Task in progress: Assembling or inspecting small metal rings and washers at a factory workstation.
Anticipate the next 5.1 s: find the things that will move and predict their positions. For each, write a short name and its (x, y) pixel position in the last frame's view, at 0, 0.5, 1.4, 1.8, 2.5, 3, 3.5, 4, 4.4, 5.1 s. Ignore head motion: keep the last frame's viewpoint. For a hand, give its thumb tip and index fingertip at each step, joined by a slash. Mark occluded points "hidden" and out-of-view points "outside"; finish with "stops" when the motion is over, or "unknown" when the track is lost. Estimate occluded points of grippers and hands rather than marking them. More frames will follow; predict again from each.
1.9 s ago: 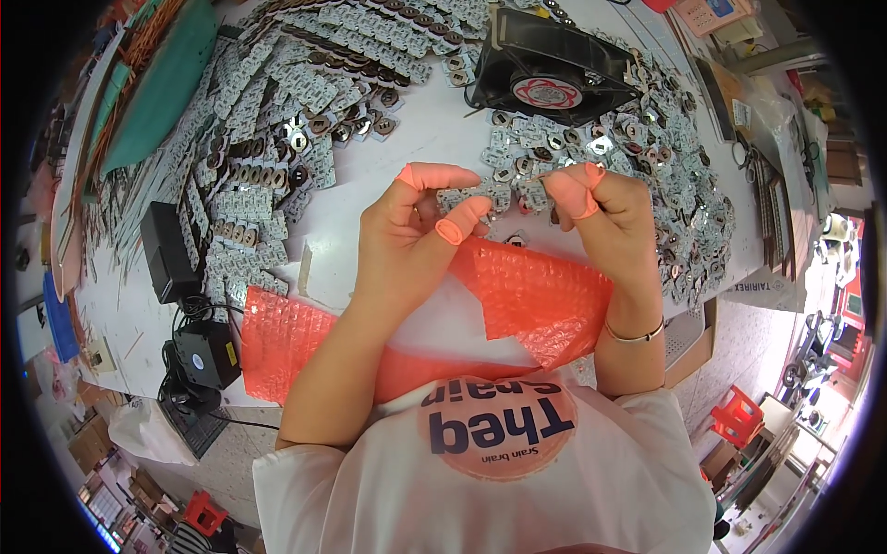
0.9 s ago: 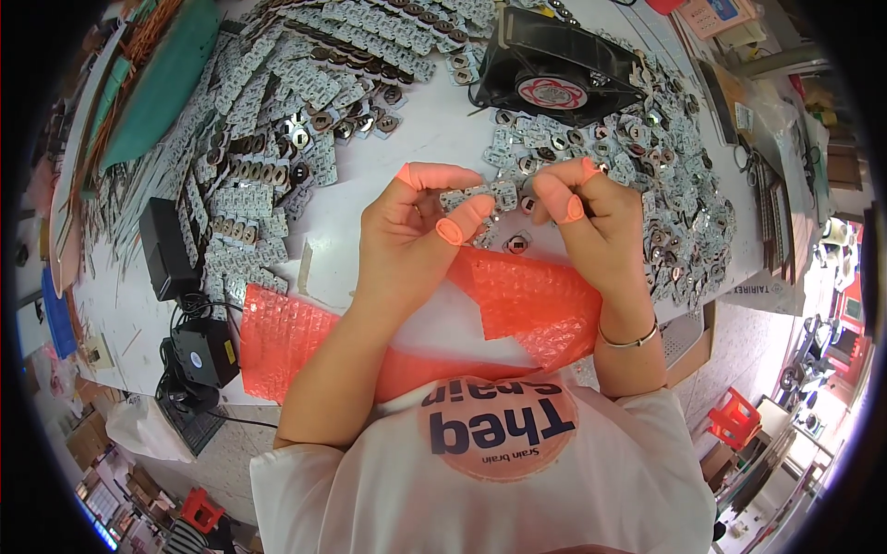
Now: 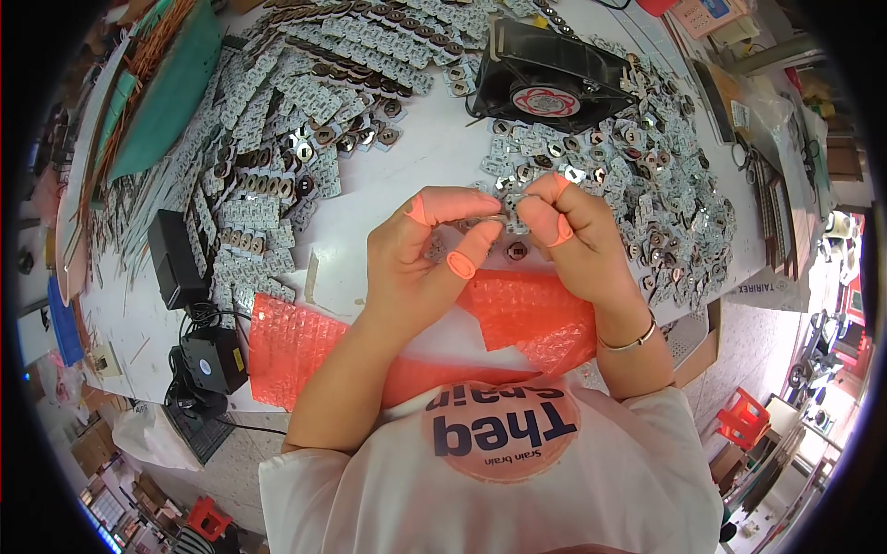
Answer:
strip of small metal-ring circuit boards: (488, 222) (498, 203) (499, 202) (536, 211) (505, 207) (498, 209) (502, 210) (499, 217) (505, 232) (523, 210)
left hand: (486, 233)/(481, 205) (484, 225)/(479, 200) (495, 213)/(488, 189) (514, 234)/(512, 211) (490, 226)/(482, 201) (478, 221)/(477, 200) (484, 226)/(491, 211) (488, 233)/(493, 207) (489, 232)/(497, 206) (503, 227)/(505, 197)
right hand: (526, 208)/(526, 218) (524, 199)/(522, 215) (516, 214)/(518, 222) (550, 196)/(554, 218) (520, 202)/(520, 213) (515, 205)/(520, 222) (517, 207)/(525, 217) (516, 223)/(510, 230) (515, 219)/(516, 238) (572, 173)/(565, 184)

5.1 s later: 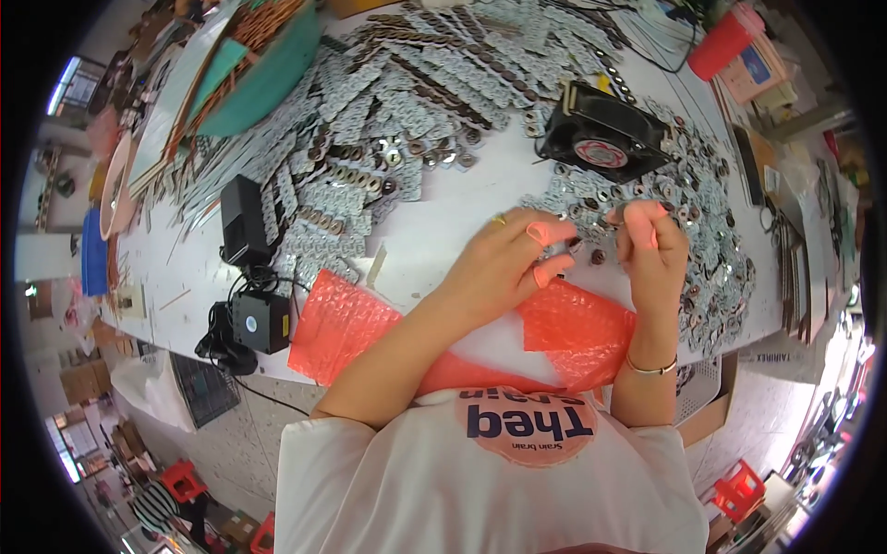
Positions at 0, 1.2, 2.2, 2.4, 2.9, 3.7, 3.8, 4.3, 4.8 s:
strip of small metal-ring circuit boards: hidden (479, 230) (493, 259) (497, 267) (510, 258) (522, 230) (515, 237) (509, 255) (502, 257)
left hand: (554, 255)/(560, 229) (468, 241)/(471, 222) (498, 266)/(498, 249) (498, 277)/(496, 266) (518, 267)/(515, 253) (509, 239)/(515, 216) (513, 251)/(519, 229) (509, 269)/(511, 244) (512, 270)/(509, 245)
right hand: (616, 217)/(609, 227) (495, 320)/(494, 314) (536, 257)/(537, 259) (534, 262)/(537, 264) (547, 245)/(549, 253) (555, 244)/(560, 251) (566, 238)/(568, 243) (563, 257)/(561, 260) (549, 264)/(546, 262)

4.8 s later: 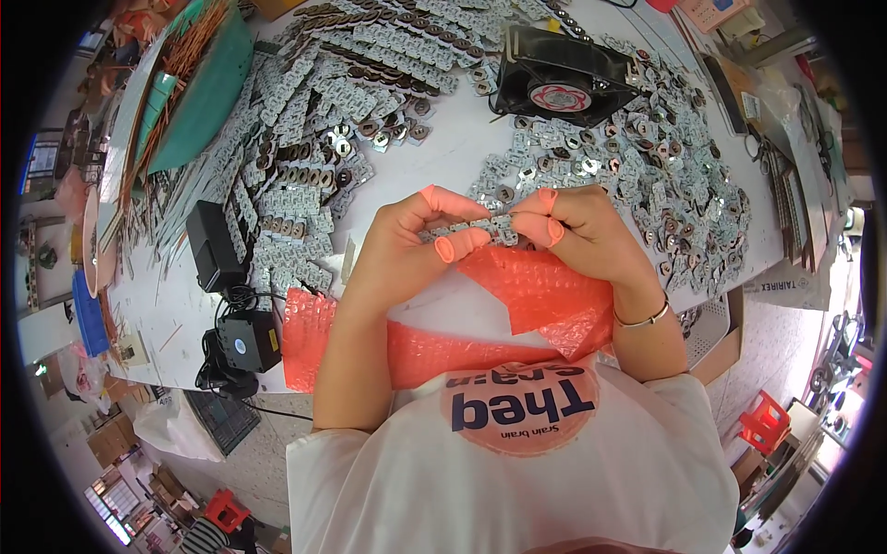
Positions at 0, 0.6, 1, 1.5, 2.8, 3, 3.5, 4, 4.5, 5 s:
strip of small metal-ring circuit boards: (471, 229) (476, 230) (484, 218) (477, 208) (494, 211) (501, 210) (502, 205) (495, 225) (503, 211) (504, 211)
left hand: (484, 240)/(476, 214) (496, 235)/(490, 216) (491, 219)/(485, 199) (488, 214)/(489, 190) (490, 222)/(484, 203) (487, 220)/(481, 201) (495, 217)/(496, 189) (488, 225)/(482, 203) (487, 220)/(486, 198) (489, 224)/(491, 203)
right hand: (523, 227)/(520, 225) (526, 206)/(529, 214) (533, 193)/(534, 213) (539, 186)/(543, 196) (524, 203)/(529, 222) (522, 203)/(525, 222) (542, 197)/(544, 196) (522, 226)/(529, 232) (526, 206)/(533, 224) (532, 199)/(534, 213)

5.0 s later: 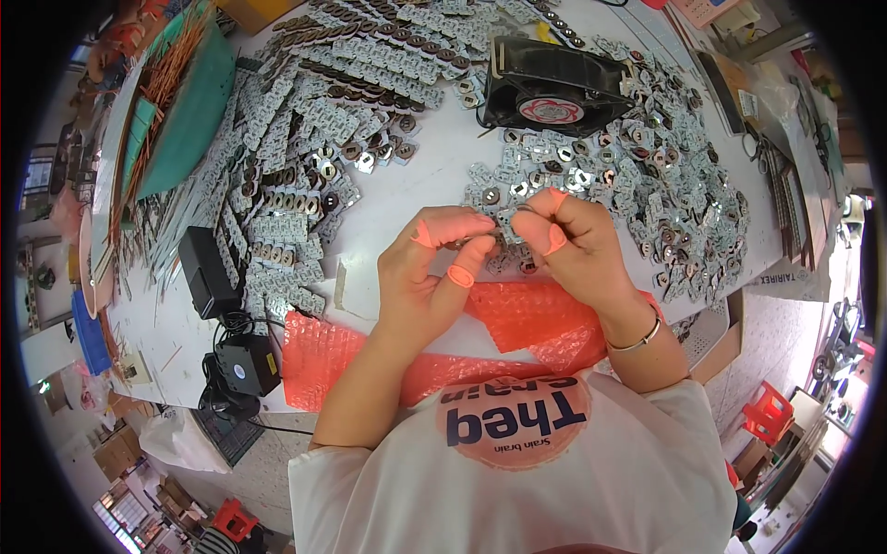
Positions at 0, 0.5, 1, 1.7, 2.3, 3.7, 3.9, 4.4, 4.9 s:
left hand: (479, 245)/(479, 224) (475, 236)/(471, 211) (487, 242)/(476, 218) (478, 240)/(473, 219) (475, 235)/(471, 220) (487, 245)/(493, 214) (502, 262)/(479, 223) (450, 204)/(454, 164) (378, 209)/(383, 170)
right hand: (522, 219)/(525, 231) (524, 225)/(523, 213) (513, 241)/(512, 237) (509, 224)/(523, 243) (508, 227)/(525, 240) (512, 230)/(514, 244) (514, 214)/(510, 228) (546, 202)/(528, 199) (497, 249)/(487, 240)

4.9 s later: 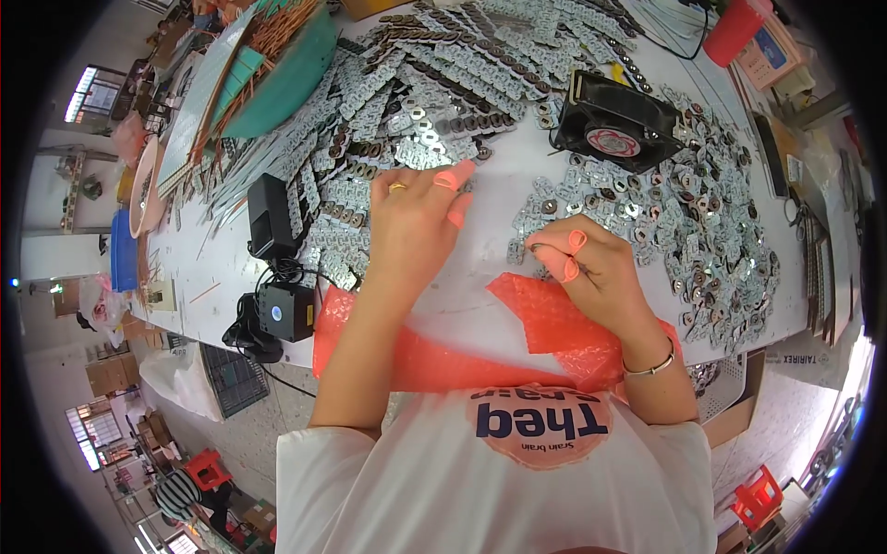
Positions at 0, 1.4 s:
strip of small metal-ring circuit boards: (432, 166) (535, 258)
left hand: (448, 199)/(460, 165) (535, 265)/(532, 254)
right hand: (546, 254)/(540, 244) (566, 256)/(564, 263)

